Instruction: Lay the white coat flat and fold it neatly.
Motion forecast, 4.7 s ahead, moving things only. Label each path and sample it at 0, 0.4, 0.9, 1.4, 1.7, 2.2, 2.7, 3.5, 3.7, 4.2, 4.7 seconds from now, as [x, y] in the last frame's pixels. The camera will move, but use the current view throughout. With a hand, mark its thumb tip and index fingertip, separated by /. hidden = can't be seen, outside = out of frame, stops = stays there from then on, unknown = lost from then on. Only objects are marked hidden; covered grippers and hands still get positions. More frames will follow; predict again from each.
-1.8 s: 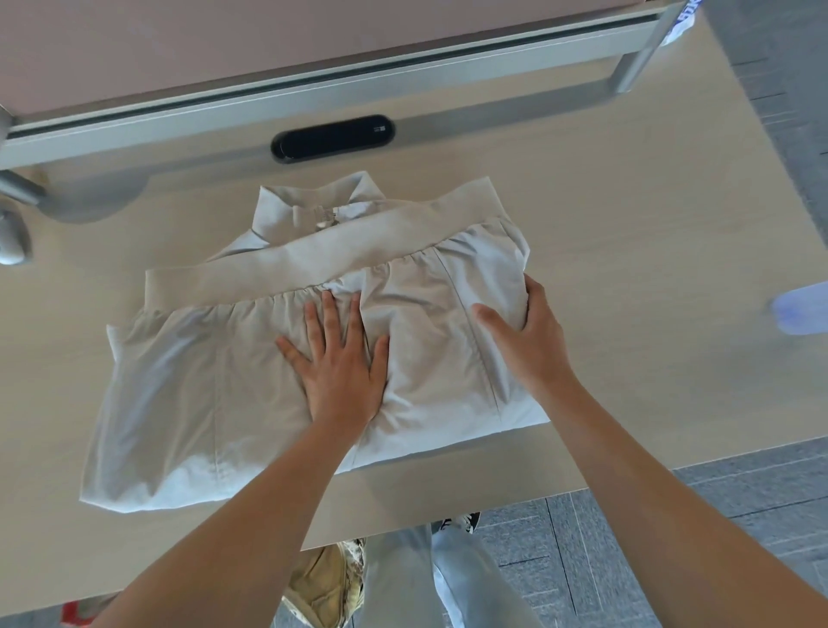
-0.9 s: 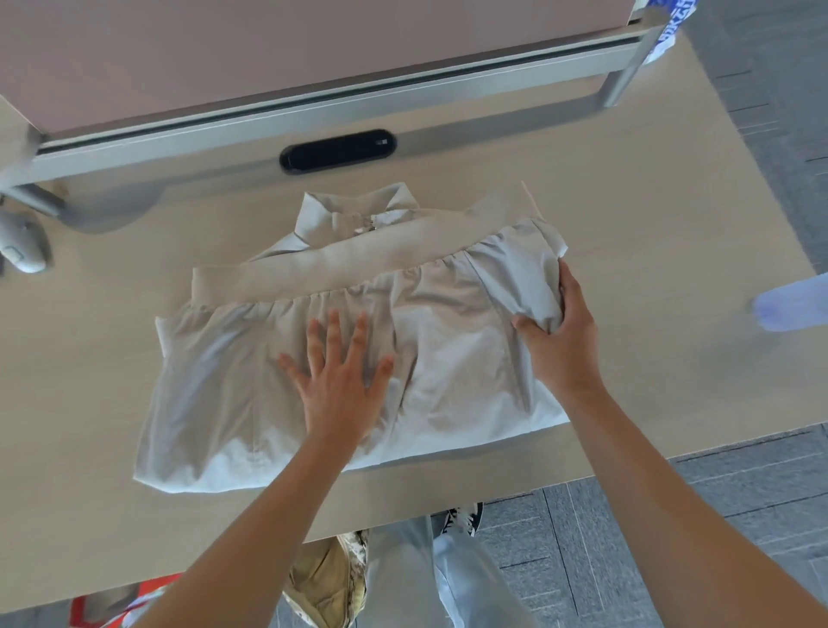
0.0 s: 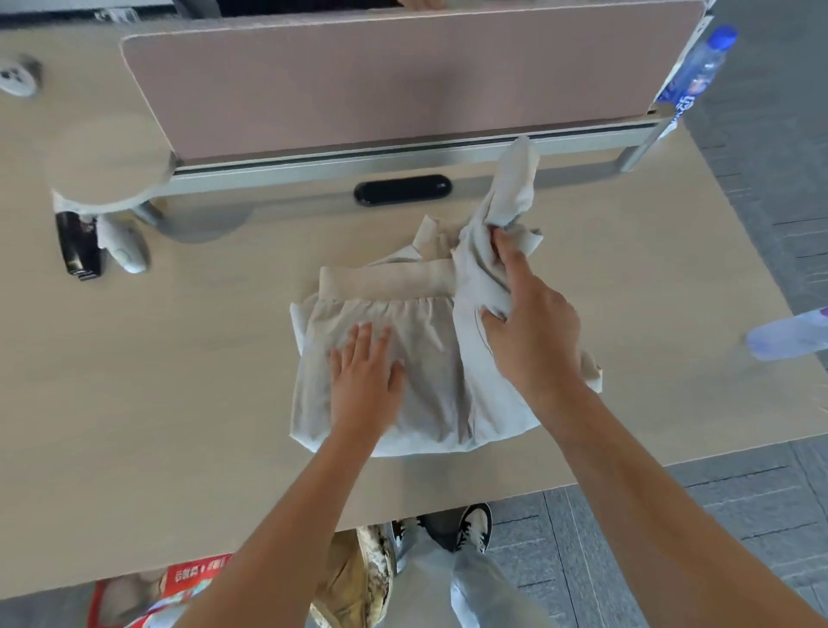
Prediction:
white coat: [437, 339] [375, 353] [386, 350] [385, 357] [385, 356] [389, 350] [447, 345] [449, 345] stops
left hand: [393, 361]/[382, 326] [271, 376]/[254, 352] [378, 362]/[363, 336] [364, 383]/[345, 354] [372, 380]/[343, 355] [409, 364]/[367, 354] [428, 364]/[426, 322] [409, 347]/[382, 316] [409, 347]/[382, 317] [414, 350]/[381, 317] [386, 358]/[334, 330]
right hand: [492, 307]/[502, 227] [357, 354]/[373, 306] [423, 370]/[426, 336] [385, 335]/[385, 294] [384, 335]/[385, 296] [375, 315]/[362, 280] [467, 337]/[496, 303] [431, 319]/[431, 284] [452, 326]/[456, 290] [456, 341]/[465, 302] [426, 345]/[435, 306]

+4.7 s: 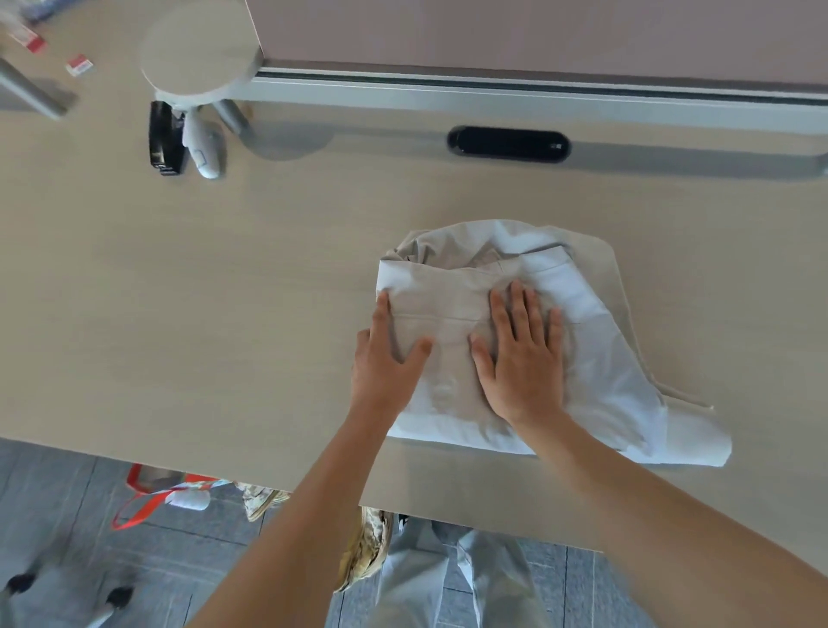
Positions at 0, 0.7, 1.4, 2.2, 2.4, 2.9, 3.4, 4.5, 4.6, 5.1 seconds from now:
white coat: [515, 347] [525, 343] [553, 343] [680, 381] [682, 376] [693, 367] [692, 370] [691, 390] stops
left hand: [429, 335]/[381, 288] [453, 345]/[415, 265] [499, 342]/[472, 254] [785, 418]/[754, 307] [803, 453]/[753, 360] [729, 517]/[764, 400] [707, 446]/[715, 385] [697, 378]/[702, 326] [709, 360]/[712, 309] [711, 337]/[716, 302]
right hand: [481, 334]/[506, 291] [529, 342]/[554, 308] [531, 334]/[551, 298] [742, 423]/[762, 391] [790, 458]/[792, 429] outside [769, 451]/[770, 431] [783, 409]/[789, 390] [777, 409]/[800, 384] [728, 401]/[756, 364]

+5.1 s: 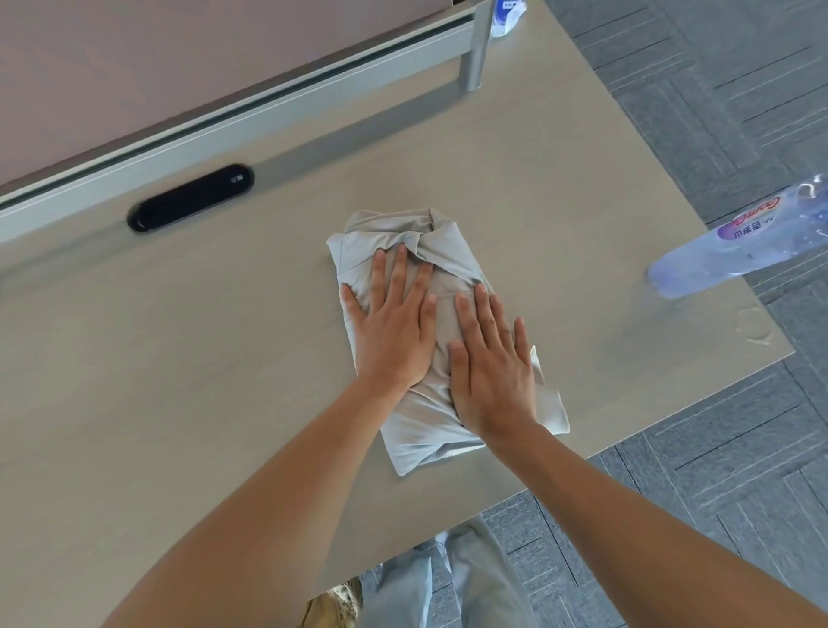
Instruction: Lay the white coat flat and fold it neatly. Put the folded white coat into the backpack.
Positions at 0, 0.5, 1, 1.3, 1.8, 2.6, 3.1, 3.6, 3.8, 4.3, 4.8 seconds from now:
white coat: [433, 343] [423, 336] [425, 334] [427, 338] [436, 349] outside outside outside outside outside outside
left hand: [422, 295]/[418, 258] [452, 376]/[432, 330] [458, 377]/[433, 330] [407, 357]/[351, 343] [410, 350]/[388, 336] outside outside outside outside outside outside
right hand: [461, 342]/[468, 296] [461, 283]/[452, 251] [439, 263]/[430, 228] [442, 287]/[472, 245] [460, 333]/[479, 305] outside outside outside outside outside outside

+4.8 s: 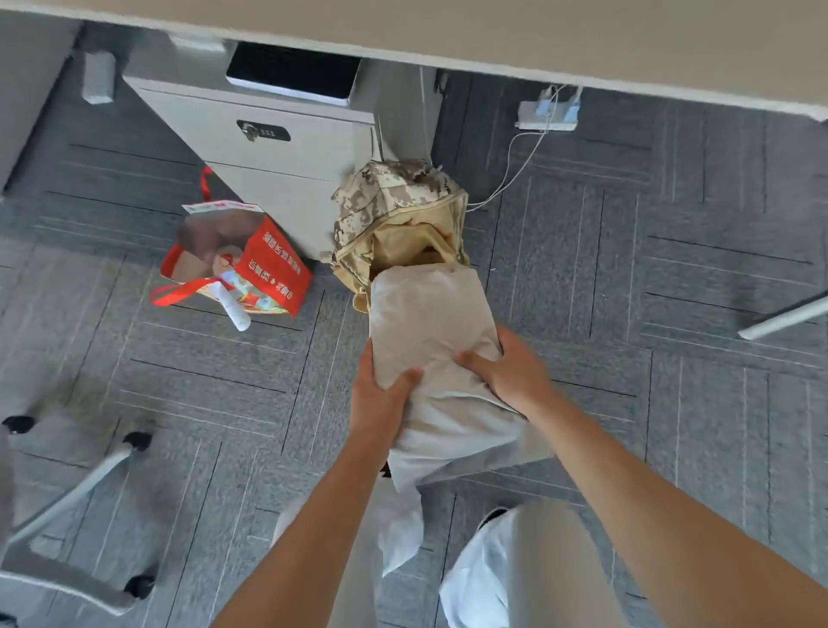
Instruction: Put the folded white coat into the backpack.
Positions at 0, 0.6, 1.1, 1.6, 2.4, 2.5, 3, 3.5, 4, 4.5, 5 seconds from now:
white coat: [442, 375] [427, 315] [425, 315] [427, 313] [420, 316] [421, 315] [429, 319] [428, 317] [418, 308] [414, 302] [435, 311]
left hand: [420, 369]/[380, 336] [405, 311]/[386, 296] [407, 314]/[385, 296] [411, 310]/[393, 295] [431, 352]/[419, 325] [428, 347]/[421, 325] [420, 305]/[414, 282] [419, 304]/[413, 280] [426, 327]/[414, 311] [424, 323]/[416, 303] [427, 348]/[409, 314]
right hand: [454, 349]/[470, 325] [429, 298]/[439, 290] [422, 296]/[443, 288] [428, 292]/[443, 292] [444, 351]/[452, 315] [445, 351]/[445, 315] [434, 310]/[433, 283] [433, 309]/[434, 292] [444, 330]/[444, 308] [435, 328]/[437, 305] [479, 341]/[485, 312]

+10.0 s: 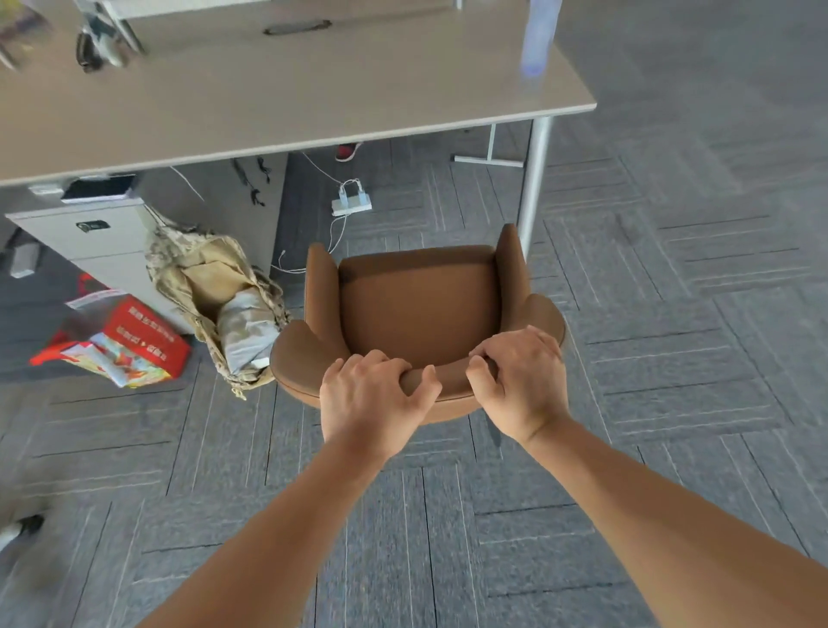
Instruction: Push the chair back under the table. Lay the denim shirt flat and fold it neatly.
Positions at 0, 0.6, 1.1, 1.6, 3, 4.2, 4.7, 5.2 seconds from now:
brown armchair: [418, 324] [395, 194] [391, 180] [383, 162] hidden hidden hidden hidden
left hand: [427, 366]/[410, 386] [392, 141]/[386, 172] [379, 123]/[373, 145] [378, 127]/[360, 125] unknown
right hand: [483, 352]/[480, 368] [429, 142]/[429, 165] [415, 121]/[421, 137] [407, 104]/[419, 131] unknown

